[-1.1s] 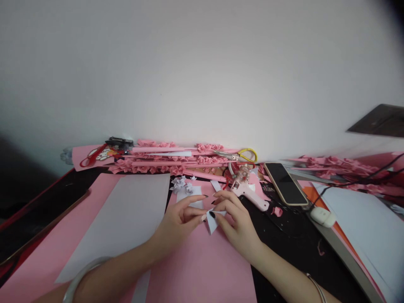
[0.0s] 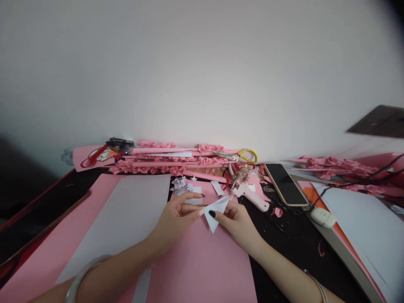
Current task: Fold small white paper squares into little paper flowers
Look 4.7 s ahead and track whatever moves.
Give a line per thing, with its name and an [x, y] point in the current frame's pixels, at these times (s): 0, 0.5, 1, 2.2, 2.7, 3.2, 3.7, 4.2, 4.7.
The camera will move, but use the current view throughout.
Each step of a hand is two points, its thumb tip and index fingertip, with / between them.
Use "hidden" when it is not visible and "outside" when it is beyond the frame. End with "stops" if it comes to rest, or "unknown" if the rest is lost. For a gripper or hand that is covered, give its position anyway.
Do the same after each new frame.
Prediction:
folded white paper triangle: [215, 213] [215, 219] [210, 216] [206, 205] [211, 217] [214, 228] [214, 232] [211, 217] [209, 214]
left hand: [204, 209]/[201, 197] [207, 215]/[209, 211] [205, 211]/[205, 220] [199, 203]/[199, 212] [204, 211]/[203, 220] [209, 218]/[205, 227] [209, 220]/[204, 229] [203, 203]/[206, 214] [204, 206]/[210, 212]
right hand: [212, 212]/[212, 214] [211, 216]/[210, 219] [211, 215]/[213, 228] [209, 217]/[217, 233] [209, 218]/[216, 221] [218, 203]/[221, 228] [223, 200]/[228, 223] [217, 205]/[221, 213] [218, 206]/[219, 211]

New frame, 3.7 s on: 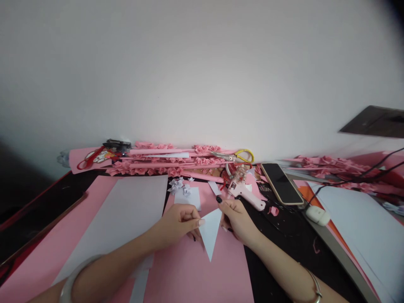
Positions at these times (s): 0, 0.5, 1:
folded white paper triangle: [210, 231] [207, 216] [205, 213]
left hand: [205, 219]/[200, 228] [199, 203]/[202, 214] [200, 206]/[206, 212]
right hand: [219, 199]/[224, 222] [213, 204]/[217, 212] [214, 206]/[215, 211]

